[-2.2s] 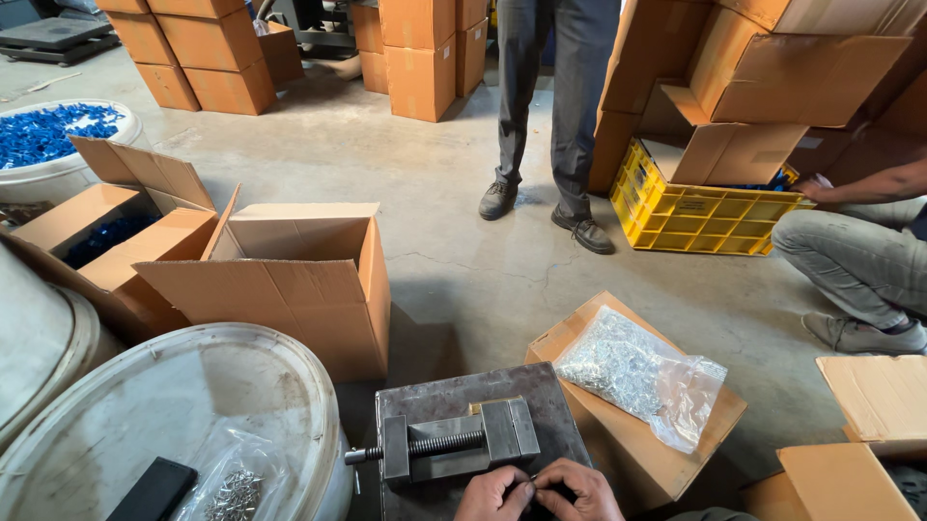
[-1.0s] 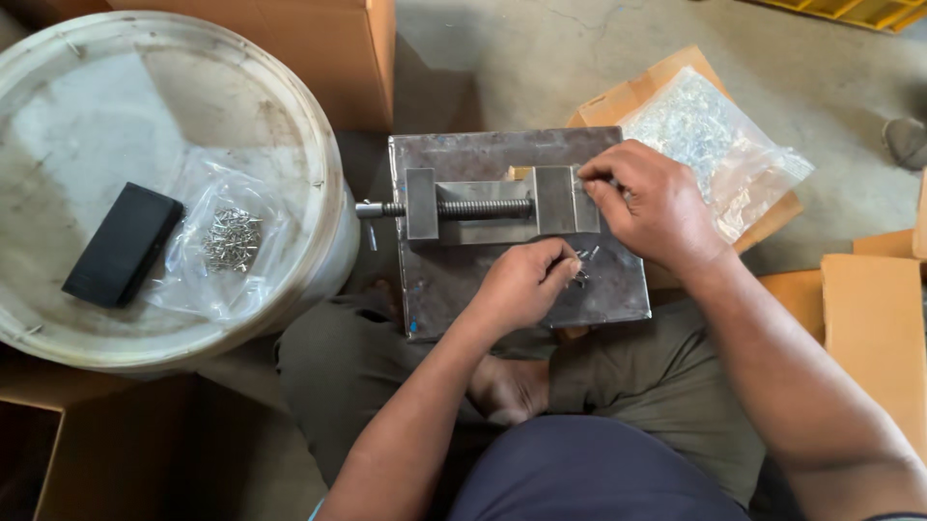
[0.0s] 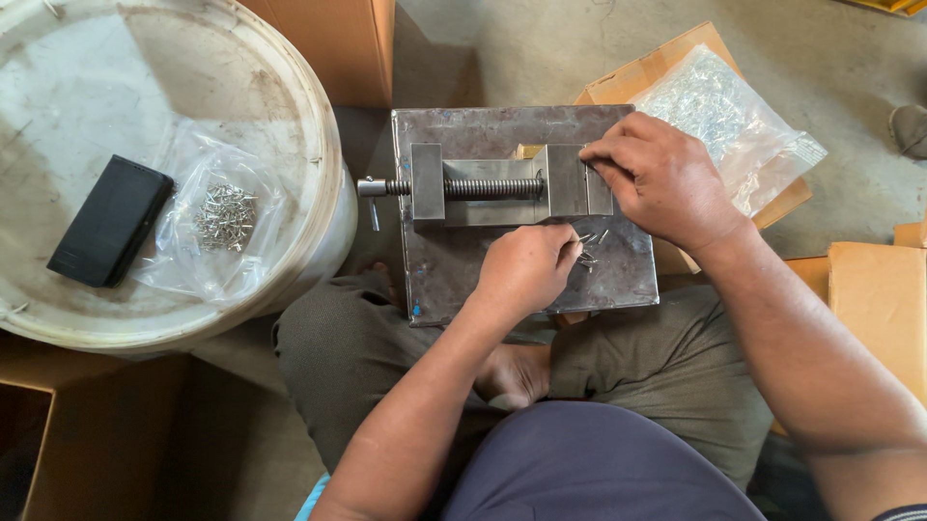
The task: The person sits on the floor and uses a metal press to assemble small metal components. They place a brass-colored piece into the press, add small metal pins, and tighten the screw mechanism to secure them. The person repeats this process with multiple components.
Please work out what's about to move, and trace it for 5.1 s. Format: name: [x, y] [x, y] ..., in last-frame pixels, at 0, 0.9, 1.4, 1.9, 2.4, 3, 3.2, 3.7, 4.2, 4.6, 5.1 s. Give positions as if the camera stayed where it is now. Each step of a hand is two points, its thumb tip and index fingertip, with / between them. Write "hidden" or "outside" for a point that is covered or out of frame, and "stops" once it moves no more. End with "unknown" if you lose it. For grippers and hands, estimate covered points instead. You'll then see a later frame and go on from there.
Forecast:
steel vise screw T-handle: [371, 188] [371, 188] [371, 188] [371, 207] [377, 172] [386, 169] [386, 172] [379, 167] [384, 165] [382, 165] [378, 186]
left hand: [578, 248]/[568, 250] [559, 269]/[558, 258] [471, 235]/[460, 236] [359, 194]/[370, 207] [366, 163]/[371, 153] [374, 169]/[373, 154] [369, 161]/[372, 154] [371, 158]/[364, 136] [383, 163]/[372, 137] [382, 160]/[371, 143] [389, 173]/[376, 156]
right hand: [597, 167]/[587, 157] [592, 256]/[598, 241] [580, 257]/[591, 233] [576, 260]/[588, 243] [602, 227]/[613, 213] [607, 226]/[616, 210] [606, 227]/[615, 212] [620, 212]/[623, 200] [607, 138]/[605, 128] [589, 144]/[594, 133] [572, 168]/[571, 161]

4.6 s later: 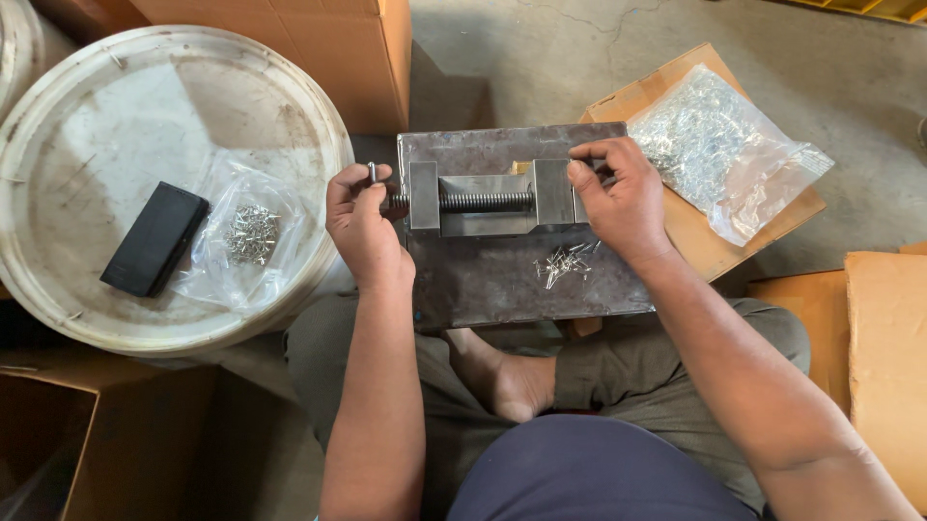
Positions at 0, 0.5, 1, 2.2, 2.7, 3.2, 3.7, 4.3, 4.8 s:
steel vise screw T-handle: [374, 192] [374, 213] [378, 217] [372, 190] stops
small silver metal pin: hidden hidden hidden hidden hidden hidden hidden [588, 254] [578, 165]
left hand: [377, 188]/[366, 173] [387, 200]/[374, 185] [369, 202]/[373, 199] [370, 196]/[354, 174] [371, 202]/[349, 167] [341, 201]/[301, 188] [583, 265]/[581, 253] [580, 250]/[578, 271] [574, 241]/[565, 249]
right hand: [574, 166]/[579, 155] [559, 190]/[559, 183] [557, 185]/[556, 177] [586, 166]/[575, 146] [595, 162]/[586, 143] [604, 243]/[606, 234] [597, 245]/[612, 243] [602, 256]/[597, 251] [592, 168]/[597, 158]

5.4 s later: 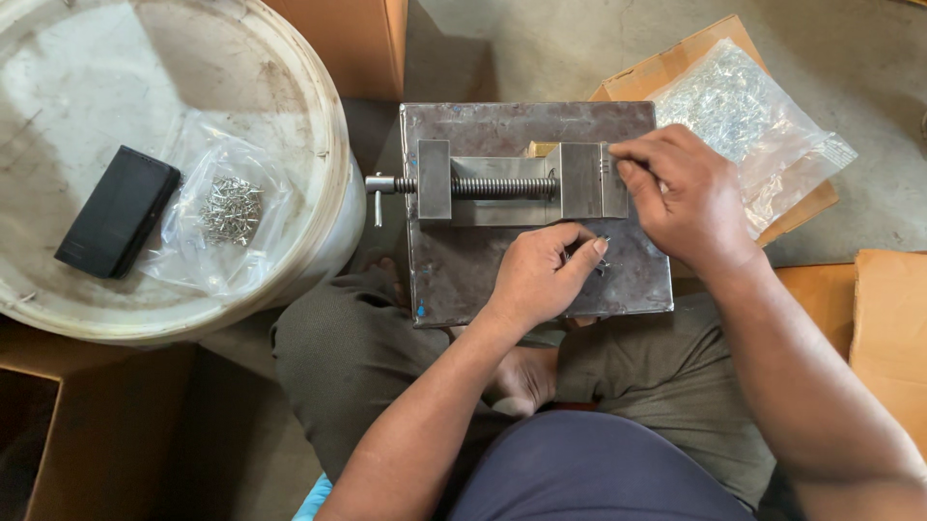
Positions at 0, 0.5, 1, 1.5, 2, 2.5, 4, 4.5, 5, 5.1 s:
small silver metal pin: hidden hidden [616, 257] [614, 258] [636, 194] [606, 162] [603, 168] [605, 168] hidden hidden
left hand: [606, 244]/[597, 247] [580, 254]/[579, 241] [600, 258]/[595, 244] [611, 270]/[596, 271] [604, 249]/[588, 248] [601, 257]/[585, 252] stops
right hand: [624, 165]/[618, 149] [630, 267]/[632, 254] [623, 262]/[625, 255] [626, 258]/[628, 252] [652, 194]/[658, 186] [618, 161]/[623, 154] [615, 184]/[610, 164] [614, 188]/[608, 168] [628, 183]/[628, 142] [636, 174]/[637, 133]

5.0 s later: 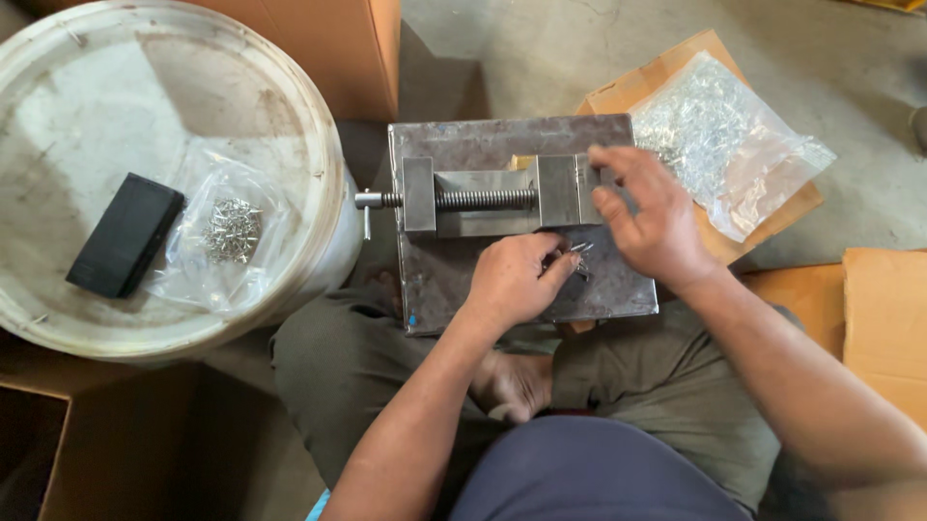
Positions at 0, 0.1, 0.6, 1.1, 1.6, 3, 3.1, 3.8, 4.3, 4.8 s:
small silver metal pin: hidden hidden hidden [583, 271] [593, 269] [592, 263] [592, 262] [603, 248] [597, 162] [589, 168]
left hand: [575, 260]/[561, 254] [574, 259]/[561, 255] [556, 263]/[557, 249] [561, 266]/[561, 251] [556, 264]/[558, 252] [575, 290]/[570, 277] [597, 292]/[588, 278] [597, 265]/[587, 259] [591, 260]/[580, 254] [591, 259]/[582, 253]
right hand: [597, 189]/[595, 151] [604, 180]/[603, 142] [609, 262]/[609, 251] [589, 279]/[594, 273] [601, 266]/[601, 259] [582, 262]/[571, 272] [602, 258]/[591, 263] [614, 250]/[618, 239] [604, 161]/[610, 155] [599, 169]/[604, 157]

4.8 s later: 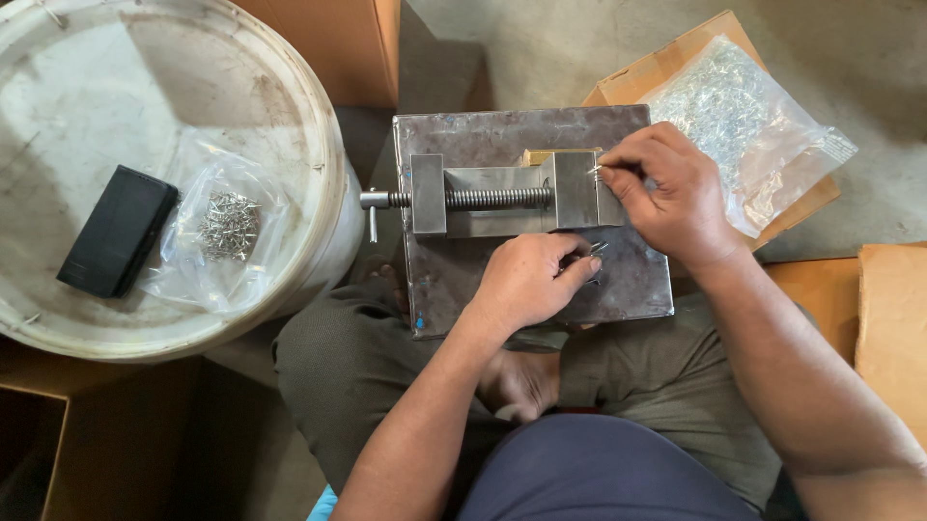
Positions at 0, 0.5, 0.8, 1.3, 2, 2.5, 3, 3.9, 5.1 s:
small silver metal pin: hidden hidden hidden [611, 264] [605, 154] [600, 154] hidden hidden hidden
right hand: [606, 170]/[611, 158] [660, 212]/[662, 210] [624, 248]/[629, 230] [619, 267]/[614, 272] [621, 153]/[625, 144] [610, 153]/[612, 144] [623, 139]/[613, 129] [655, 167]/[645, 156] [634, 252]/[620, 257]

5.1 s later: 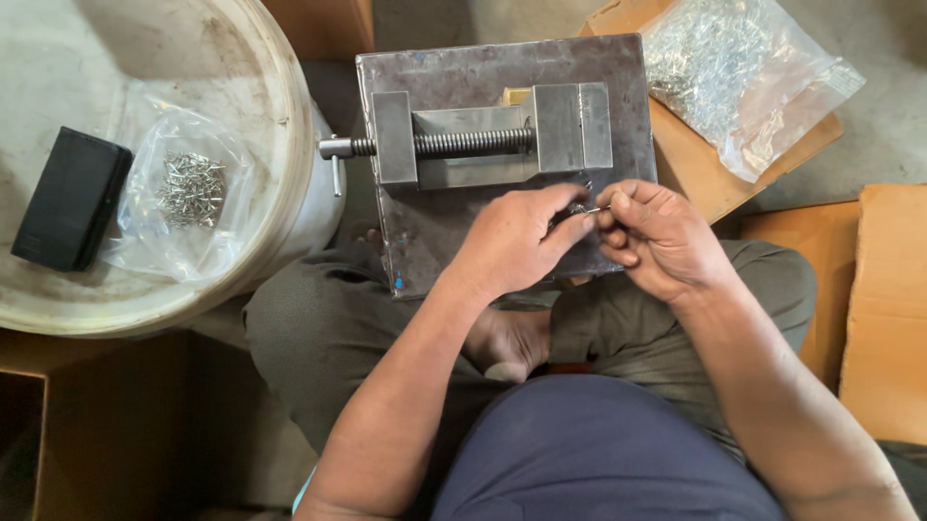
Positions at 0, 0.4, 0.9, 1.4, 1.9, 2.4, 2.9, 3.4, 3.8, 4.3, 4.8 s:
small silver metal pin: [594, 211] [592, 209] [598, 88] [582, 90] hidden hidden hidden hidden hidden hidden hidden
small silver metal pin: hidden hidden hidden hidden hidden hidden hidden [588, 216] [584, 211] [589, 212] [584, 121]
left hand: [591, 222]/[585, 197] [580, 210]/[576, 233] [584, 201]/[578, 213] [585, 206]/[577, 213] [554, 212]/[548, 208] [545, 223]/[543, 211] [558, 221]/[550, 206] [561, 222]/[553, 210] [576, 224]/[578, 190] [582, 222]/[574, 216] [573, 225]/[559, 206]
right hand: [624, 197]/[610, 202] [607, 219]/[604, 201] [618, 88]/[625, 78] [597, 88]/[597, 81] [650, 149]/[653, 141] [591, 216]/[596, 206] [600, 206]/[603, 199] [597, 222]/[602, 213] [599, 219]/[597, 222] [598, 219]/[598, 210] [593, 123]/[601, 114]

